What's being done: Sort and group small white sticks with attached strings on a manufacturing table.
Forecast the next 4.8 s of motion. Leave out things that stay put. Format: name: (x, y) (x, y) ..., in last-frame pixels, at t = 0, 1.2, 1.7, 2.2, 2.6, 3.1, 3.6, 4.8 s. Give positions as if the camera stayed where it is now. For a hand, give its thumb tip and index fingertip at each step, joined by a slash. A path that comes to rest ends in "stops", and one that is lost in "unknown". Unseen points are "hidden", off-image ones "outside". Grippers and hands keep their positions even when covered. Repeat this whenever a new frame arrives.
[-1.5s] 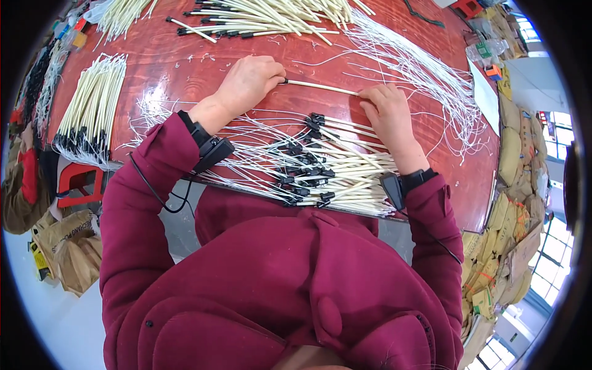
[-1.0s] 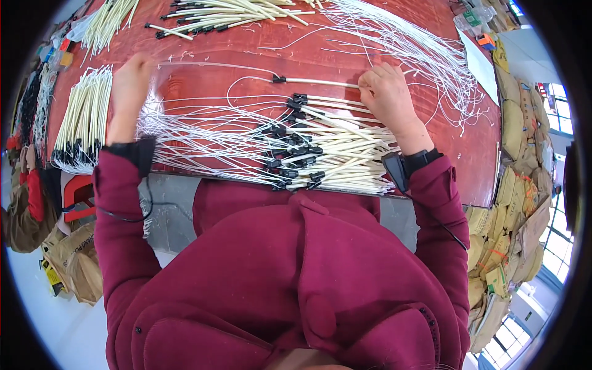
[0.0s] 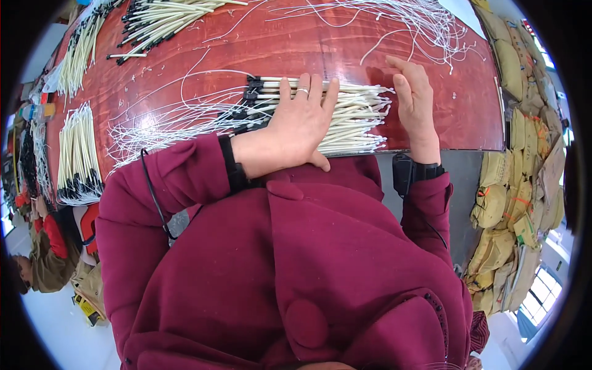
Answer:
bundle of cream sticks with strings: (319, 116) (316, 132) (316, 126) (313, 126) (314, 113) (282, 70) (290, 74) (296, 84)
left hand: (321, 159)/(330, 82) (317, 154)/(321, 131) (317, 150)/(317, 125) (312, 145)/(316, 120) (306, 132)/(312, 106) (282, 86)/(274, 72) (286, 84)/(290, 68) (308, 99)/(301, 82)
right hand: (396, 71)/(392, 57) (382, 94)/(382, 82) (383, 96)/(385, 85) (383, 97)/(385, 86) (390, 99)/(392, 88) (314, 104)/(307, 97) (306, 70)/(289, 93) (317, 73)/(291, 90)

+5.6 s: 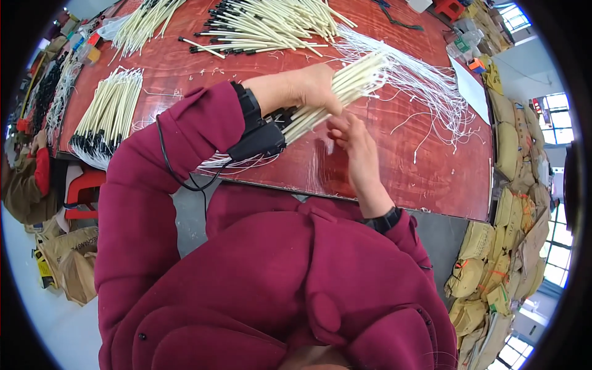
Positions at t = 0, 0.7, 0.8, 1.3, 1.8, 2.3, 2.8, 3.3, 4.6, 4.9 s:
bundle of cream sticks with strings: (328, 97) (310, 104) (309, 105) (314, 106) (313, 97) (319, 104) (315, 111) (307, 115) (263, 114) (77, 237)
left hand: (342, 115)/(338, 103) (311, 118)/(298, 103) (313, 121)/(299, 103) (321, 125)/(309, 115) (323, 114)/(316, 97) (342, 120)/(337, 87) (327, 133)/(320, 97) (330, 138)/(318, 97) (309, 117)/(308, 90) (127, 131)/(140, 98)
right hand: (359, 118)/(342, 115) (318, 121)/(306, 127) (317, 119)/(303, 125) (323, 123)/(307, 123) (325, 118)/(319, 105) (326, 126)/(329, 97) (297, 146)/(302, 129) (294, 149)/(301, 113) (295, 167)/(309, 85) (319, 164)/(306, 88)

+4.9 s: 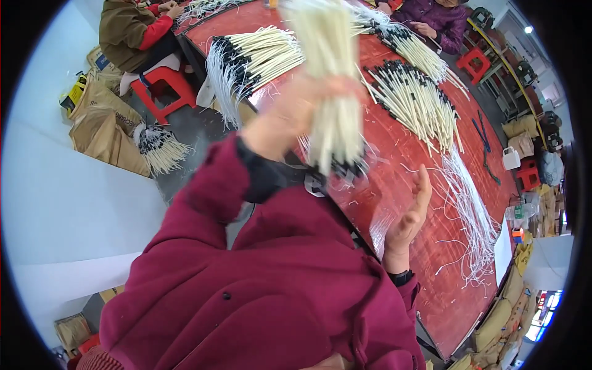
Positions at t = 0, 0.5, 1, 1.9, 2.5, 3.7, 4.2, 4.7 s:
bundle of cream sticks with strings: (331, 92) (119, 34) (282, 67) (270, 63) (282, 64) stops
white string: hidden hidden hidden hidden hidden (424, 230) (424, 209) (424, 209)
left hand: (334, 86)/(348, 77) outside (288, 74)/(287, 71) (284, 76)/(278, 54) (274, 70)/(262, 42) (426, 222)/(434, 208) (403, 204)/(402, 197) (400, 177)/(410, 171)
right hand: (411, 213)/(421, 165) (387, 200)/(362, 180) (386, 199)/(375, 196) (383, 199)/(377, 196) (392, 209)/(394, 204) (410, 256)/(423, 246) (414, 250)/(423, 241) (413, 251)/(423, 240)

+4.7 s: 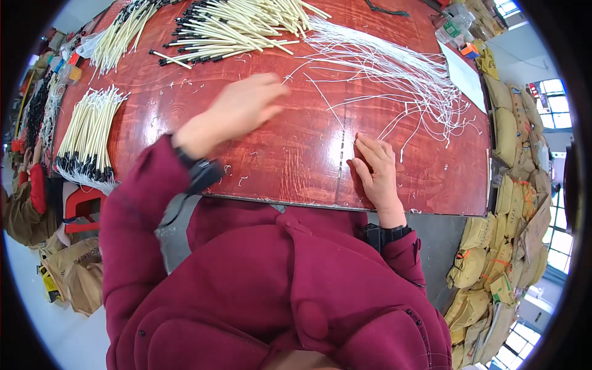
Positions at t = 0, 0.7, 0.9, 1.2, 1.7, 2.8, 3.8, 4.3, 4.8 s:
cream stick with black tip: (171, 59) (171, 59) (171, 59) (171, 59) (146, 68) (178, 154) (271, 131) (301, 172) (330, 201)
white string: (333, 112) (309, 142) (304, 142) (294, 141) (294, 141) hidden hidden (200, 166) (170, 183)
left hand: (274, 109)/(279, 93) (265, 138)/(260, 135) (247, 139)/(240, 136) (200, 89)/(197, 83) (186, 63)/(195, 53) (211, 153)/(214, 142) (229, 134)/(220, 120) (128, 156)/(126, 154) (294, 193)/(293, 186)

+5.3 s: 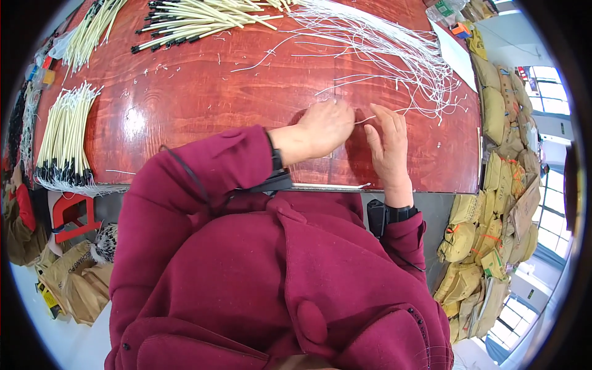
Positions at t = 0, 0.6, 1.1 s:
white string: (370, 117) (298, 126) (285, 121)
left hand: (335, 127)/(336, 118) (233, 137)/(231, 131) (214, 57)/(206, 50)
right hand: (368, 126)/(372, 106) (346, 139)/(351, 113) (349, 148)/(350, 116)

